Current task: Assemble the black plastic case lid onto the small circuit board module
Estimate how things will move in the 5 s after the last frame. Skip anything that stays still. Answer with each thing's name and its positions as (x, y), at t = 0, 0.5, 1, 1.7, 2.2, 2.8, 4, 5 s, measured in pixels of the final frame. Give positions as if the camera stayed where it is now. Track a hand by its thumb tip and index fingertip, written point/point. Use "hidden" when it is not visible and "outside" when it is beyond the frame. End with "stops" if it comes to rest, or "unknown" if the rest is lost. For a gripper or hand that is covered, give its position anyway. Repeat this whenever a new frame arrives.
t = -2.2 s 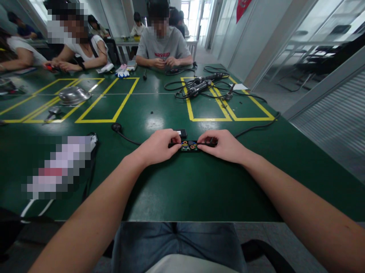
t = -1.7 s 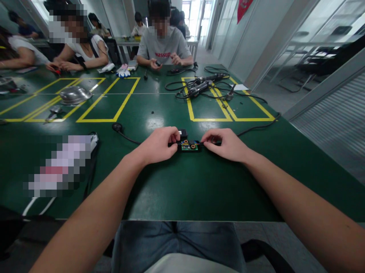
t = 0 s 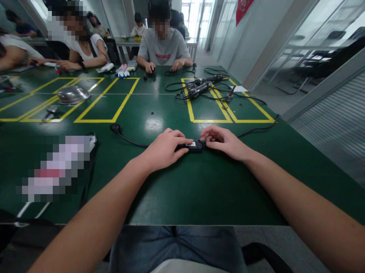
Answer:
black plastic case lid with white label: (192, 144) (191, 144) (191, 144) (179, 134) (182, 134) (182, 134) (178, 134) (191, 144)
left hand: (187, 149)/(193, 144) (187, 149)/(194, 143) (188, 148)/(194, 143) (174, 137)/(174, 139) (180, 147)/(178, 148) (179, 146)/(180, 147) (174, 137)/(176, 130) (185, 148)/(190, 141)
right hand: (203, 145)/(200, 138) (196, 151)/(194, 144) (196, 152)/(193, 143) (199, 148)/(199, 148) (199, 147)/(198, 149) (200, 144)/(199, 147) (200, 146)/(200, 148) (197, 150)/(195, 143)

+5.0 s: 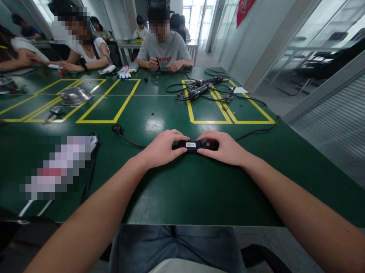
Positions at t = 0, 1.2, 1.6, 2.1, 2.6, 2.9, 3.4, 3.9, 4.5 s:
black plastic case lid with white label: (190, 145) (191, 139) (176, 134) (180, 133) stops
left hand: (185, 149)/(190, 142) (184, 142)/(186, 138) (171, 137)/(171, 135) (180, 149)/(180, 150) (179, 148)/(180, 150) (177, 148)/(181, 149) (178, 147)/(179, 150) (176, 149)/(176, 150) (173, 150)/(173, 150)
right hand: (196, 151)/(195, 144) (195, 151)/(197, 139) (198, 149)/(199, 148) (198, 150)/(199, 150) (198, 149)/(200, 150) (201, 148)/(202, 150) (199, 147)/(201, 150) (197, 148)/(198, 150) (198, 148)/(197, 149)

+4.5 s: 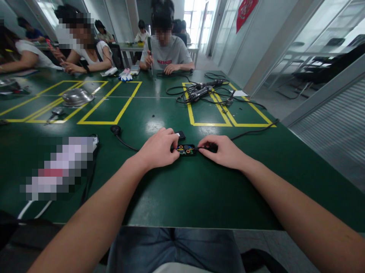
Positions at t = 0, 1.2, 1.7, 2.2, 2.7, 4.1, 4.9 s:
black plastic case lid with white label: (180, 135) (178, 136) (185, 148) stops
left hand: (173, 152)/(174, 151) (173, 139)/(175, 131) (180, 154)/(185, 144) stops
right hand: (199, 150)/(197, 151) (197, 151)/(196, 147) (195, 153)/(192, 145) (194, 154)/(190, 148) (194, 156)/(191, 148) stops

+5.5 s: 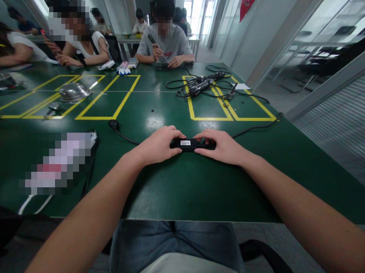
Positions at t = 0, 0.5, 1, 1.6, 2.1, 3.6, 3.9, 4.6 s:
right hand: (194, 151)/(191, 143) (194, 151)/(191, 143) (193, 151)/(192, 144) (193, 152)/(192, 144) (194, 152)/(192, 144) (187, 149)/(181, 141) (188, 146)/(179, 142) (189, 145)/(179, 144)

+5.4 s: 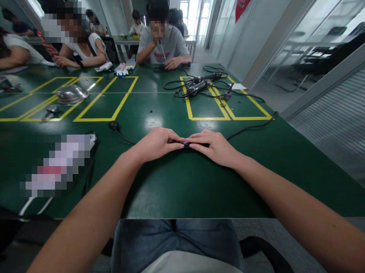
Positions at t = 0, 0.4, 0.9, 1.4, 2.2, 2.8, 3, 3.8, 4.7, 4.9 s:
black plastic case lid with white label: (186, 143) (186, 143) (185, 143) (176, 131) (180, 134) stops
left hand: (183, 146)/(186, 143) (183, 146)/(185, 143) (182, 149)/(186, 140) (172, 135)/(174, 128) (172, 148)/(174, 148) (172, 144)/(176, 145) (171, 145)/(175, 147) (172, 147)/(173, 148) (172, 137)/(175, 132) (174, 138)/(177, 129)
right hand: (189, 145)/(179, 144) (189, 146)/(180, 143) (189, 148)/(184, 143) (197, 145)/(189, 135) (198, 148)/(197, 148) (200, 145)/(197, 146) (200, 146)/(197, 147) (196, 147)/(197, 149) (196, 147)/(195, 147) (196, 147)/(191, 139)

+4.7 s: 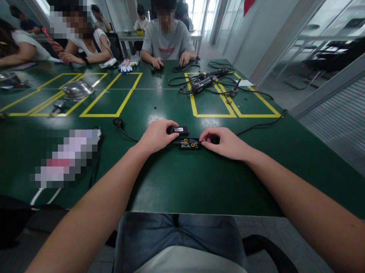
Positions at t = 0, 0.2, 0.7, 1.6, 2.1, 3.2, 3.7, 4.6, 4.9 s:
black plastic case lid with white label: (180, 130) (181, 130) (190, 139) (189, 141) (189, 141) (182, 141) (183, 142) (184, 138) (181, 127)
left hand: (176, 133)/(178, 129) (178, 134)/(180, 126) (186, 146)/(192, 137) (188, 147)/(192, 138) (186, 148)/(191, 138) (177, 146)/(182, 139) (182, 149)/(184, 141) (185, 144)/(187, 137) (180, 133)/(183, 123)
right hand: (200, 144)/(199, 144) (199, 144)/(195, 136) (206, 148)/(194, 136) (194, 149)/(192, 140) (195, 151)/(192, 140) (193, 148)/(189, 140) (193, 149)/(190, 141) (195, 146)/(190, 137) (197, 145)/(193, 139)

